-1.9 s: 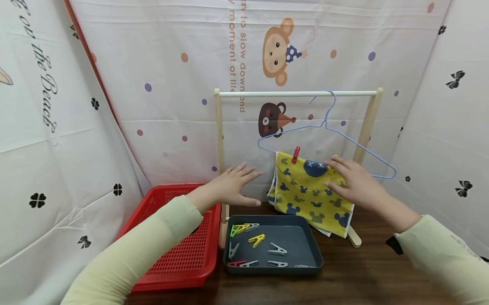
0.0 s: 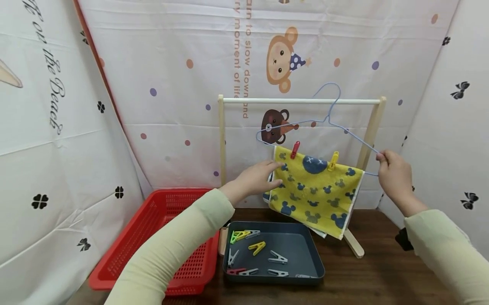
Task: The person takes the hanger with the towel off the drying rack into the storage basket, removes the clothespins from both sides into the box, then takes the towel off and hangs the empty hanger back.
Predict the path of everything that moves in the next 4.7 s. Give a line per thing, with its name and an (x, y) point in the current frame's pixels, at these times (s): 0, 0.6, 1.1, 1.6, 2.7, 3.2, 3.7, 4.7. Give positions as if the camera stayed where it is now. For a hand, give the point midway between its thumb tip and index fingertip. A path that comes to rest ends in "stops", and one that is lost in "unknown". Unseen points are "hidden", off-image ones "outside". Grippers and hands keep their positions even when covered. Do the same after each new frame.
light blue wire hanger: (328, 120) (324, 123) (309, 135) (292, 147) (258, 139) (226, 126) (182, 114) (152, 111)
yellow towel with blue pattern: (314, 191) (310, 195) (298, 211) (282, 230) (244, 220) (217, 217) (185, 215) (150, 205)
yellow clothespin: (333, 160) (330, 163) (319, 177) (305, 192) (269, 183) (242, 172) (207, 159) (176, 156)
red clothespin: (295, 150) (289, 153) (275, 169) (258, 188) (222, 180) (192, 172) (154, 164) (122, 161)
left hand: (285, 173) (268, 159) (248, 154) (236, 166) (197, 160) (161, 149) (112, 142) (74, 136)
right hand: (385, 156) (382, 159) (371, 170) (354, 182) (329, 178) (323, 180) (281, 176) (193, 150)

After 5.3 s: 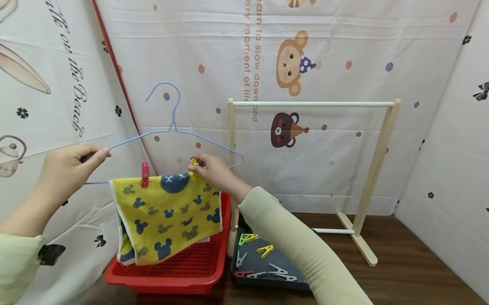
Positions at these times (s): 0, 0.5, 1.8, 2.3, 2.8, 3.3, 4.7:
light blue wire hanger: (173, 129) (173, 136) (173, 138) (177, 141) (173, 139) (169, 142) (173, 147)
yellow towel with blue pattern: (168, 216) (168, 221) (166, 224) (167, 227) (166, 222) (163, 226) (167, 228)
yellow clothespin: (194, 168) (195, 175) (192, 175) (193, 170) (220, 181) (256, 205) (285, 251)
red clothespin: (145, 175) (146, 182) (143, 183) (146, 186) (144, 185) (139, 187) (143, 191)
left hand: (104, 153) (105, 161) (102, 163) (107, 164) (103, 164) (98, 166) (103, 171)
right hand: (188, 164) (191, 174) (188, 170) (189, 172) (216, 182) (254, 205) (279, 255)

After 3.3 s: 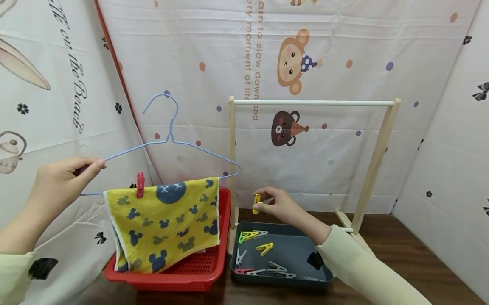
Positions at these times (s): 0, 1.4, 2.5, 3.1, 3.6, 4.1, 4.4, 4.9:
light blue wire hanger: (170, 140) (174, 145) (176, 145) (176, 145) (177, 143) stops
yellow clothespin: (257, 203) (284, 249) stops
red clothespin: (140, 185) (144, 189) (145, 188) (147, 188) (148, 187) (148, 187) (150, 186) (150, 175)
left hand: (98, 164) (104, 168) (106, 169) (109, 169) stops
right hand: (255, 203) (279, 253) (210, 200) (157, 184) (139, 185) (138, 187) (140, 184) (140, 183)

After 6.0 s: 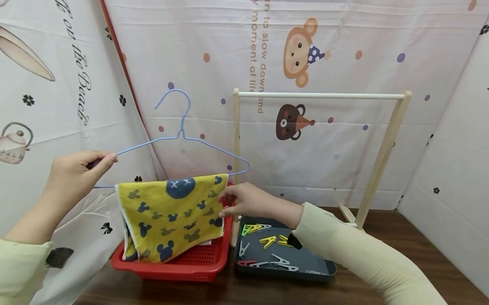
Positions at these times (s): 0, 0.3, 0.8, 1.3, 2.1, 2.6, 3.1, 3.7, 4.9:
light blue wire hanger: (181, 136) (181, 134) (179, 135) (180, 134) (181, 134) (181, 134) (181, 133) (184, 133) (195, 121)
yellow towel with blue pattern: (172, 218) (171, 217) (170, 218) (170, 217) (172, 216) (172, 216) (175, 216) (179, 216) (188, 204)
red clothespin: (228, 199) (249, 218) (295, 239) (308, 242) stops
left hand: (111, 158) (111, 156) (109, 157) (110, 157) (111, 156) (111, 156) (109, 156) (115, 156) (110, 141)
right hand: (219, 212) (246, 229) (292, 246) (308, 246) (307, 243) (278, 201) (248, 155) (236, 151) (246, 150)

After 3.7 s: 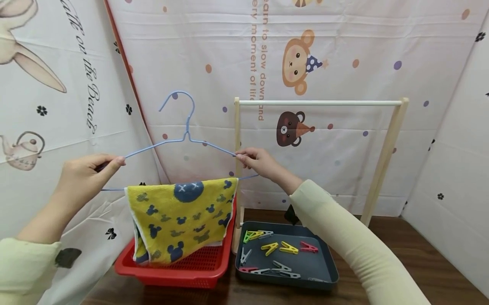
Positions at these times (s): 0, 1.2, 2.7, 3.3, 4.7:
light blue wire hanger: (187, 139) (197, 128) (197, 132) (201, 131) hidden
yellow towel with blue pattern: (182, 220) (190, 208) (200, 207) (200, 198) (201, 188)
left hand: (121, 162) (117, 148) (208, 177) (202, 165) (197, 133)
right hand: (237, 156) (247, 155) (244, 157) (246, 159) (245, 188)

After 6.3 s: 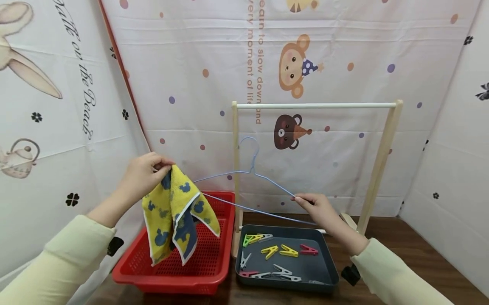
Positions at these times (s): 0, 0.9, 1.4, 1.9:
light blue wire hanger: (252, 171) (290, 180) (314, 181) hidden
yellow towel with blue pattern: (177, 213) hidden hidden (193, 244)
right hand: (296, 200) (341, 218) (372, 224) unknown

